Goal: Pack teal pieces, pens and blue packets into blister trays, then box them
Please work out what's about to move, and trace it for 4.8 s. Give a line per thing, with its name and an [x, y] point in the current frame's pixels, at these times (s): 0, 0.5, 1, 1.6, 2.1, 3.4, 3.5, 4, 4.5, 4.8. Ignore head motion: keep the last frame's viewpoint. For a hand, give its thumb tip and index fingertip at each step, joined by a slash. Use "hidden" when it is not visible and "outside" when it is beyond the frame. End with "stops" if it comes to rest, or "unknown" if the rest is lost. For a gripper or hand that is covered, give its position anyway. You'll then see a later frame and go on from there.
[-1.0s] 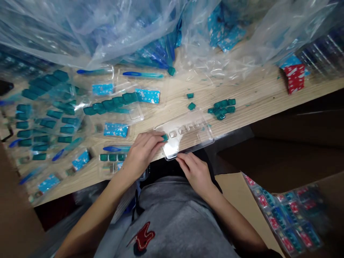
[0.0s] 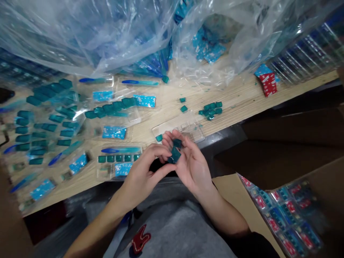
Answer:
teal square piece: hidden hidden hidden [179, 148] [167, 134] stops
left hand: [175, 166]/[172, 159] [166, 157]/[171, 149] [164, 154]/[170, 144] [149, 152]/[145, 152] [170, 156]/[171, 155] [168, 152]/[170, 151] [168, 155]/[172, 155] [170, 152]/[171, 155] [170, 151]/[170, 155] [160, 144]/[168, 141]
right hand: [183, 136]/[172, 134] [168, 145]/[165, 135] [167, 142]/[167, 136] [169, 150]/[165, 145] [170, 137]/[163, 132] [187, 164]/[181, 150] [187, 164]/[181, 155] [177, 129]/[171, 126] [173, 135]/[166, 123] [178, 153]/[168, 124]

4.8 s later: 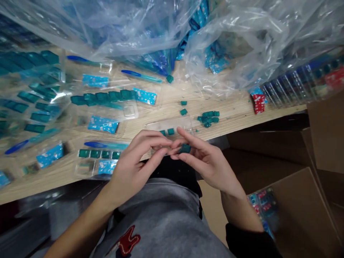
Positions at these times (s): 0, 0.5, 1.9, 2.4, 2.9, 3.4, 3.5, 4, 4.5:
teal square piece: [169, 78] [169, 78] hidden [183, 105] [173, 136] [192, 132] [186, 128] [179, 130] [185, 125]
left hand: [161, 146]/[170, 143] [172, 153]/[176, 152] [173, 78]/[176, 79] [187, 106]/[192, 85] [161, 142]/[172, 126] [162, 151]/[168, 147] [167, 154]/[170, 150] [167, 153]/[166, 154] [168, 156]/[167, 157]
right hand: [179, 157]/[173, 127] [187, 150]/[178, 143] [198, 114]/[190, 113] [200, 116]/[207, 89] [182, 140]/[176, 125] [195, 136]/[192, 133] [189, 131]/[185, 129] [179, 130]/[175, 128] [189, 124]/[183, 122]

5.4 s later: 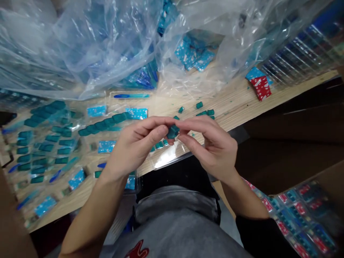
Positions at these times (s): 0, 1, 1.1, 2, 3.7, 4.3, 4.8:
bunch of teal pieces: [206, 114] [206, 114] [206, 114] [203, 118] [217, 105] [232, 143] [219, 141]
left hand: [167, 128]/[178, 123] [171, 132]/[177, 124] [172, 136]/[178, 127] [195, 120]/[201, 112] [213, 102]/[220, 100] [194, 122]/[202, 111] [206, 119]/[212, 121]
right hand: [180, 136]/[172, 128] [194, 131]/[185, 129] [187, 135]/[178, 133] [203, 129]/[203, 111] unknown

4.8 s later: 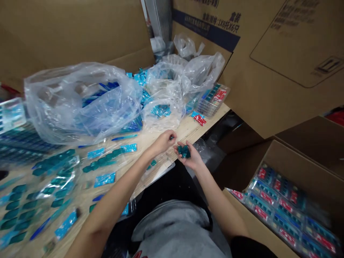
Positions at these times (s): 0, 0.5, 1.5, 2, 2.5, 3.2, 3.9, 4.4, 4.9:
clear blister tray, partly filled: [159, 169] [159, 169] [159, 169] [159, 169] [159, 169] [159, 169] [172, 149] [174, 133] [172, 134]
teal square piece: [144, 171] [144, 171] [144, 171] [144, 171] [144, 171] [144, 171] [160, 152] [166, 135] [166, 136]
teal square piece: [148, 166] [148, 166] [148, 166] [148, 166] [148, 166] [148, 166] [164, 149] [170, 132] [169, 134]
teal square piece: [154, 163] [154, 163] [154, 163] [154, 163] [154, 163] [154, 163] [168, 146] [174, 129] [174, 131]
bunch of teal pieces: [184, 151] [180, 132] [184, 21] [188, 27] hidden hidden hidden hidden hidden
left hand: [173, 140]/[177, 140] [178, 133]/[181, 125] [177, 27]/outside unknown
right hand: [185, 143]/[181, 144] [180, 122]/[176, 123] [179, 35]/[176, 17] [188, 9]/[185, 10] [160, 18]/outside [203, 103]/[195, 106] [179, 141]/[184, 143] [181, 123]/[180, 125] unknown

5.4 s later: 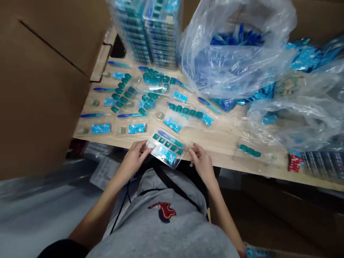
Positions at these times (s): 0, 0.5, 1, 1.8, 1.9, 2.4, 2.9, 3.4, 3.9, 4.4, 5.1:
filled blister pack with teal pieces, pen and packet: [167, 148] [189, 154] stops
clear tray with five teal pieces: [185, 113] [185, 113] [189, 114] [187, 119] [186, 120] [156, 125] [147, 136] [149, 142] [146, 145] [152, 145] [169, 153]
clear tray with pen and blue packet: [132, 125] [132, 125] [132, 125] [136, 128] [137, 134] [138, 137] stops
left hand: [149, 148]/[148, 143] [167, 141]/[171, 138] [189, 130]/[190, 133] [143, 143]/[139, 133] [143, 147]/[140, 139] [157, 146]/[156, 142] [158, 157]/[161, 157] [155, 167]/[160, 164] [151, 170]/[160, 166] [155, 166]/[161, 167] [165, 181]/[174, 179]
right hand: [190, 149]/[190, 145] [206, 137]/[207, 136] [208, 124]/[205, 125] [200, 119]/[201, 116] [198, 120]/[199, 117] [174, 118]/[172, 115] [147, 123]/[145, 108] [144, 109]/[138, 107] [140, 119]/[136, 123] [199, 107]/[199, 108] [170, 127]/[165, 130]

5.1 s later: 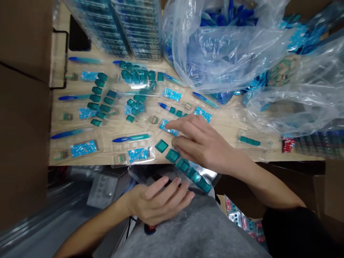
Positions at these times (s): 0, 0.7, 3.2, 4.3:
clear tray with five teal pieces: [177, 169] [148, 140] [130, 189] [131, 192]
left hand: [179, 201]/[189, 196] [132, 158]/[117, 148] [116, 205]/[91, 209] [127, 204]/[120, 190]
right hand: [177, 146]/[171, 149] [231, 120]/[226, 118] [153, 203]/[118, 176] [160, 185]/[139, 180]

